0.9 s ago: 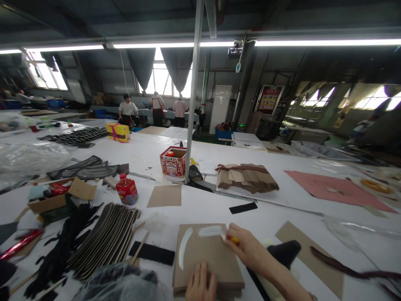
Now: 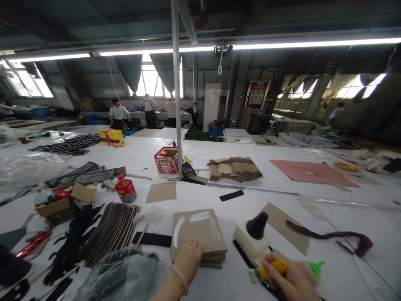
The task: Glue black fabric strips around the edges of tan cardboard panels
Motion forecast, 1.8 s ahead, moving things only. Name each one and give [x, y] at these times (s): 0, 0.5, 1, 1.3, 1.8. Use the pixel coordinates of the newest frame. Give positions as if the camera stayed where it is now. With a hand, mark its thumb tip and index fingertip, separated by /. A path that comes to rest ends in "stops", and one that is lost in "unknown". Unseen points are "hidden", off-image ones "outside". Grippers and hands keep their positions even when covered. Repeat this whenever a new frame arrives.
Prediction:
yellow-handled glue brush: [268, 271] [267, 284] [231, 277] [216, 264] [223, 262]
tan cardboard panel: [198, 232] [196, 233] [197, 231] [197, 228] [188, 206]
left hand: [194, 253]/[200, 254] [193, 253]/[198, 255] [193, 248]/[198, 253] [196, 242]/[200, 247] [173, 217]/[169, 218]
right hand: [262, 261]/[268, 276] [254, 277]/[265, 295] [228, 271]/[218, 259] [226, 261]/[214, 253] [214, 259]/[218, 275]

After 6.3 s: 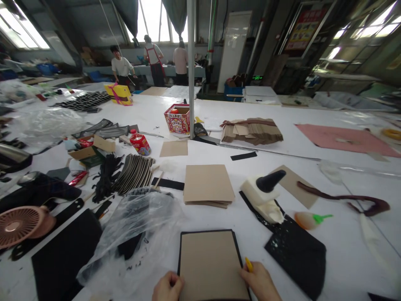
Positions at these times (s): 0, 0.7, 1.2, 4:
yellow-handled glue brush: [249, 266] [246, 259] [201, 240] [248, 273]
left hand: [178, 277]/[179, 286] [211, 284]/[213, 257] [214, 286]/[214, 256] [181, 273]/[181, 268]
right hand: [243, 270]/[244, 278] [244, 257]/[248, 269] [201, 244]/[199, 248] [238, 287]/[239, 285]

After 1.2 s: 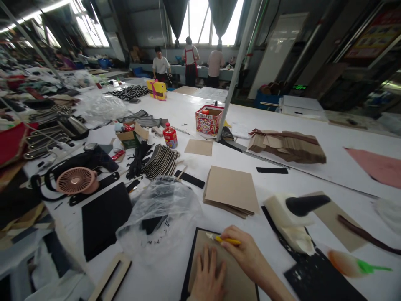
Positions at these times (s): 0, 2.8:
yellow-handled glue brush: [223, 239] [270, 290]
left hand: [221, 289]/[226, 261] [201, 262]/[200, 258]
right hand: [223, 243]/[220, 246] [256, 299]/[257, 297]

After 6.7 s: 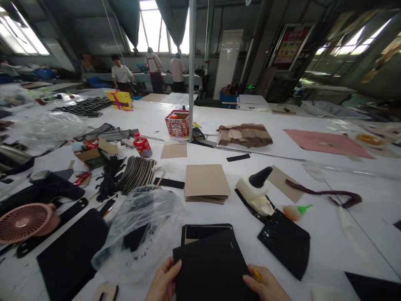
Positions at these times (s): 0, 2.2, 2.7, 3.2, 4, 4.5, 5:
yellow-handled glue brush: hidden [287, 209] [273, 214] [239, 173] [199, 175] [207, 163] [226, 165]
black fabric sheet: [212, 269] [222, 225] stops

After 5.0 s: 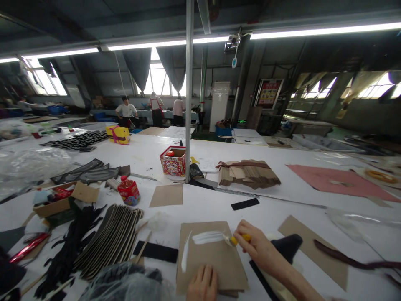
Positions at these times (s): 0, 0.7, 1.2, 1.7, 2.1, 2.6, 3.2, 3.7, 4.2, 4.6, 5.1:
yellow-handled glue brush: [238, 239] hidden hidden hidden outside outside outside outside outside outside outside
left hand: [213, 280]/[216, 271] [215, 298]/[215, 285] outside/[216, 296] outside/[224, 288] [218, 299]/[220, 285] outside/[220, 286] [221, 298]/[221, 289] [223, 298]/[220, 282] [220, 295]/[217, 281] stops

